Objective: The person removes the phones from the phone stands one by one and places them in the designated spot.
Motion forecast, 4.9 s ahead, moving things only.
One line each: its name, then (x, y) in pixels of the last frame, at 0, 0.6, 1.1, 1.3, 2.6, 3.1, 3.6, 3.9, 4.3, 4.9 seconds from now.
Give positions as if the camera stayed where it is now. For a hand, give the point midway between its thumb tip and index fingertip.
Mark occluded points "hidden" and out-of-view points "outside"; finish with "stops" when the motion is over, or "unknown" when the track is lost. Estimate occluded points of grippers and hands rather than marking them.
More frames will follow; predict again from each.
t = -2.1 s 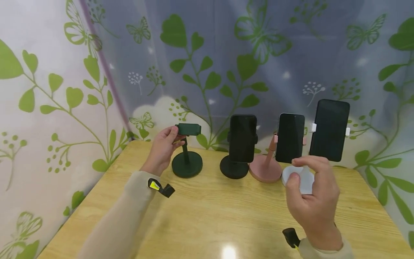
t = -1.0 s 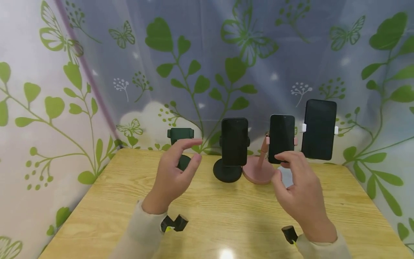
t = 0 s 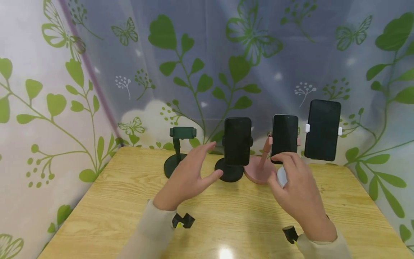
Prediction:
black phone stand: (230, 169) (230, 169) (233, 168) (235, 168) (234, 187) (241, 215) (251, 235) (253, 237) (250, 239) (243, 238)
black smartphone in black case: (237, 142) (237, 142) (239, 142) (239, 142) (235, 154) (242, 179) (241, 201) (237, 211) (234, 211) (233, 206)
left hand: (218, 156) (217, 139) (221, 135) (223, 137) (220, 152) (226, 171) (225, 185) (222, 190) (216, 194) (212, 193)
right hand: (269, 165) (269, 166) (268, 167) (266, 168) (265, 168) (260, 177) (261, 198) (257, 207) (251, 213) (248, 217)

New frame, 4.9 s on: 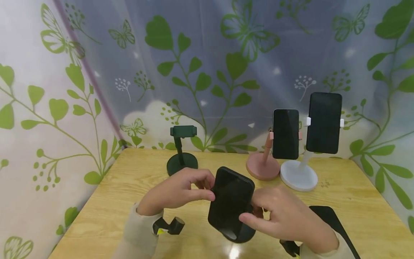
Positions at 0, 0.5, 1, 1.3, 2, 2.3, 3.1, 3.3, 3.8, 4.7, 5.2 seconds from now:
black phone stand: (243, 234) (235, 239) (225, 218) (226, 219) (226, 218) (225, 218) (227, 219) (227, 219) (225, 222) stops
black smartphone in black case: (231, 202) (237, 205) (248, 201) (249, 202) (249, 201) (249, 201) (252, 200) (251, 201) (250, 201) (249, 208) (249, 210)
left hand: (212, 191) (216, 199) (225, 200) (227, 201) (226, 200) (227, 200) (229, 203) (229, 203) (230, 203) (233, 204) (233, 206)
right hand: (248, 213) (254, 211) (259, 201) (264, 203) (262, 201) (257, 201) (265, 197) (270, 175) (267, 172) (233, 182) (236, 181)

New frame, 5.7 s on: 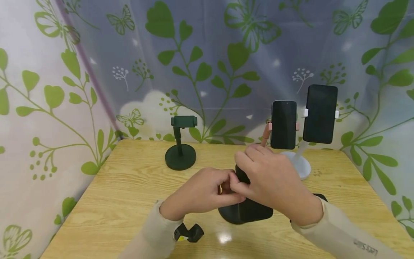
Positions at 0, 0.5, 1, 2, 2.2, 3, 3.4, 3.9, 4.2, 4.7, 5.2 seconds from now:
black smartphone in black case: (254, 197) (255, 198) (254, 199) (254, 199) (253, 199) (255, 201) (255, 204) (255, 209) (256, 212) (254, 214) (254, 216)
right hand: (241, 169) (243, 168) (244, 168) (241, 170) (241, 170) (241, 173) (242, 174) (243, 179) (242, 185) stops

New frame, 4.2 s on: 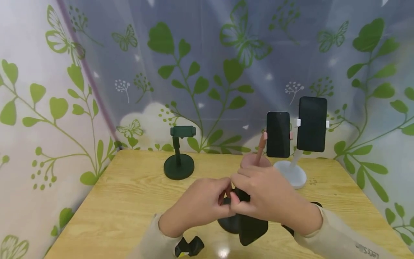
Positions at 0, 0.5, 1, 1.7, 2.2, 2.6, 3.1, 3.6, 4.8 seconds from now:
black phone stand: (229, 221) (228, 221) (228, 219) (237, 205) stops
black smartphone in black case: (252, 217) (248, 219) (245, 224) (259, 234) (325, 221) (355, 214) (372, 222) (370, 230) (353, 228)
right hand: (239, 191) (237, 191) (238, 193) (267, 213) (324, 198) (350, 190) (356, 194) (344, 201) (322, 201)

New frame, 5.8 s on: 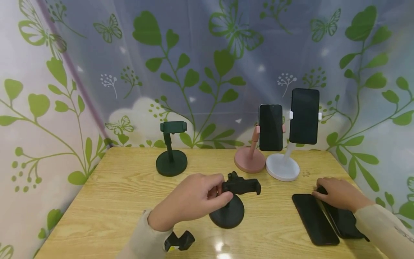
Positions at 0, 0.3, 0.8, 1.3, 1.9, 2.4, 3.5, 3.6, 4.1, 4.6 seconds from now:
black phone stand: (232, 201) (232, 201) (232, 201) (231, 202) (231, 200) (230, 200) (230, 207) (229, 207) (214, 185) (210, 152)
left hand: (222, 192) (222, 192) (223, 192) (223, 192) (223, 191) (222, 191) (222, 194) (222, 190) (214, 162) (205, 136)
right hand: (309, 190) (308, 190) (308, 191) (292, 166) (265, 165) (253, 170) (261, 172) (263, 172) (268, 173) (270, 172)

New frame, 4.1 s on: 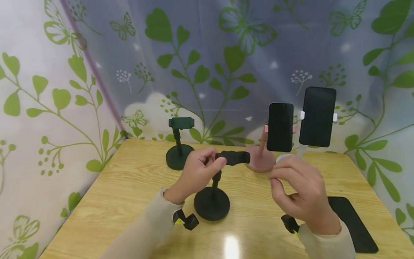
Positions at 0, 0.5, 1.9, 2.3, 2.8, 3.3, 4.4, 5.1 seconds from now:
black phone stand: (216, 183) (216, 150) (217, 145) stops
left hand: (217, 161) (212, 133) (212, 135) (221, 163) (222, 168) (220, 166) (217, 159) (218, 165)
right hand: (268, 176) (271, 175) (268, 168) (269, 167) (256, 166) (251, 167) (266, 111) (264, 115)

